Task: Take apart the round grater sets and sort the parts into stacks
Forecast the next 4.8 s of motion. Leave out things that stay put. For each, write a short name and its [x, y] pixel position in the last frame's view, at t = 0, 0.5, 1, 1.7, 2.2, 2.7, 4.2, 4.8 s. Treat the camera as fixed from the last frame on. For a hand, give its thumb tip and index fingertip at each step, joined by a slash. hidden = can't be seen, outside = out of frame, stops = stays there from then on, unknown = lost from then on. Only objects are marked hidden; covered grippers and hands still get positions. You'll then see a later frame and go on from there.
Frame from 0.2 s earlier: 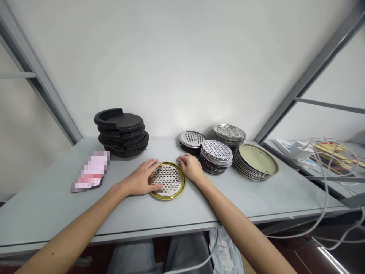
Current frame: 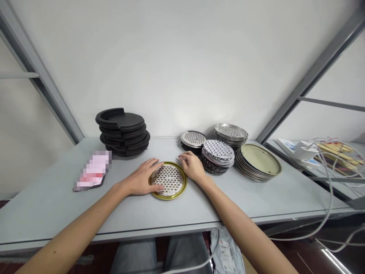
perforated silver grater disc: [168, 180] [167, 181] [168, 180] [173, 167] [166, 161] [164, 162] [222, 147] [217, 149]
gold round tray: [168, 182] [168, 182] [167, 183] [165, 184] [162, 178] stops
right hand: [181, 158]/[178, 158] [175, 166]/[171, 169] [173, 163]/[172, 164] [181, 155]/[181, 157] [178, 154]/[178, 154] [176, 159]/[174, 147] [218, 151]/[228, 136] [215, 155]/[222, 137]

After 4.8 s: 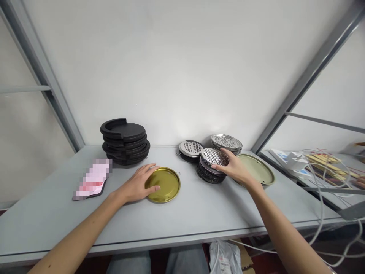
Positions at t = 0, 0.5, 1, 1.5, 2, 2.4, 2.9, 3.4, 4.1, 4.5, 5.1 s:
gold round tray: [163, 185] [163, 185] [160, 176] [163, 170] [263, 157] [260, 163] [253, 164] [254, 165] [256, 166] stops
left hand: [159, 187]/[160, 167] [157, 208]/[162, 170] [159, 187]/[162, 169] [148, 174]/[157, 167] [153, 174]/[155, 162] [153, 172]/[154, 164] [153, 174]/[155, 168] [153, 176]/[155, 159] [153, 178]/[155, 163] [154, 179]/[158, 169] [154, 179]/[158, 174]
right hand: [212, 165]/[219, 148] [203, 160]/[199, 153] [170, 183]/[164, 179] [172, 181]/[166, 174] [260, 172]/[259, 166] [259, 175]/[256, 170] [252, 164]/[251, 162] unknown

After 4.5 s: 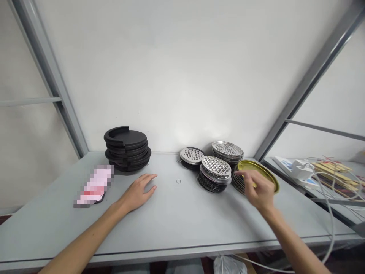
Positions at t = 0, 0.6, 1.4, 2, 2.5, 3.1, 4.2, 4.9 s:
black round holder base: [192, 158] [192, 158] [182, 155] [159, 181] [157, 182] [160, 177] [154, 166] [168, 160]
perforated silver lid: [192, 155] [192, 155] [181, 152] [159, 178] [160, 180] [180, 163] [154, 186] [156, 184]
silver tray with grater insert: hidden hidden [181, 155] [159, 183] [160, 184] [180, 166] [154, 191] [155, 189]
left hand: [154, 186]/[158, 176] [154, 186]/[158, 181] [152, 183]/[156, 171] [152, 185]/[161, 178] [149, 184]/[153, 171] [149, 176]/[147, 167] [141, 170]/[139, 164] [147, 174]/[144, 157]
right hand: [243, 174]/[235, 174] [174, 173]/[174, 163] [182, 161]/[177, 154] [166, 194]/[159, 181] [169, 192]/[164, 179] [200, 164]/[190, 164] [161, 205]/[155, 194] [179, 166]/[179, 160]

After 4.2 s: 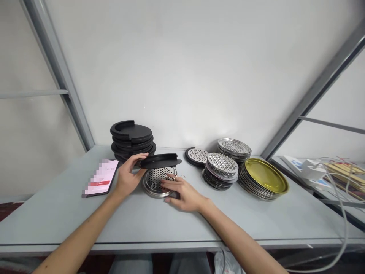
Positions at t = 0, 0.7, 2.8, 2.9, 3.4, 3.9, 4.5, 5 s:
black round holder base: [160, 161] [174, 155] [135, 128] stops
perforated silver lid: [160, 180] [161, 179] [161, 179] [161, 179] [162, 179] [166, 175] [163, 177] [164, 179]
silver tray with grater insert: [160, 185] [161, 183] [161, 183] [161, 183] [162, 183] [166, 179] [163, 182] [164, 183]
left hand: [147, 164]/[145, 158] [153, 169]/[150, 151] [125, 124]/[123, 120] [125, 124]/[123, 120] [156, 188]/[161, 172] [168, 187]/[168, 167] [164, 197]/[167, 175] [164, 196]/[167, 175]
right hand: [166, 199]/[160, 188] [185, 162]/[185, 155] [146, 128]/[146, 126] [147, 128]/[148, 126] [175, 169]/[172, 162] [173, 189]/[173, 168] [172, 195]/[171, 173] [172, 194]/[172, 173]

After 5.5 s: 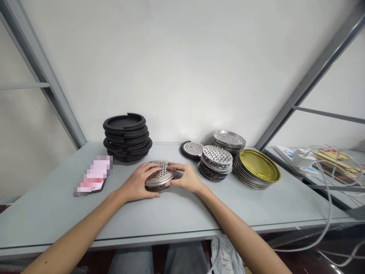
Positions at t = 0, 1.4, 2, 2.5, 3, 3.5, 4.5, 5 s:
perforated silver lid: [158, 172] [232, 124] [230, 134] [226, 135] [228, 136] stops
silver tray with grater insert: [158, 183] [161, 180] [161, 180] [160, 180] [162, 179] [161, 173] [160, 175] [166, 183]
left hand: [159, 196]/[162, 168] [152, 171]/[155, 158] [151, 168]/[154, 158] [156, 175]/[158, 165] [158, 194]/[158, 165] [153, 182]/[154, 162] [155, 185]/[154, 164] [158, 193]/[161, 170]
right hand: [166, 186]/[166, 168] [241, 132]/[245, 129] [239, 138]/[243, 138] [230, 131]/[228, 128] [176, 166]/[175, 166] [180, 169]/[177, 168] [180, 168]/[184, 170] [179, 161]/[177, 160]

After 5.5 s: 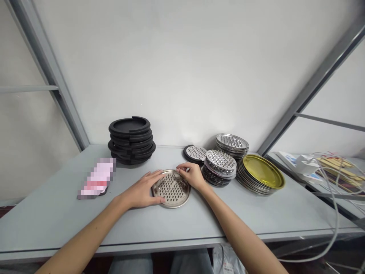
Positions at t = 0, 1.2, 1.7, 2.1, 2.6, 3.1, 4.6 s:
right hand: [178, 169]/[177, 169] [177, 173]/[175, 175] [177, 173]/[176, 175] [179, 169]/[178, 169] [183, 168]/[181, 169] [176, 174]/[174, 175] [179, 176]/[178, 178]

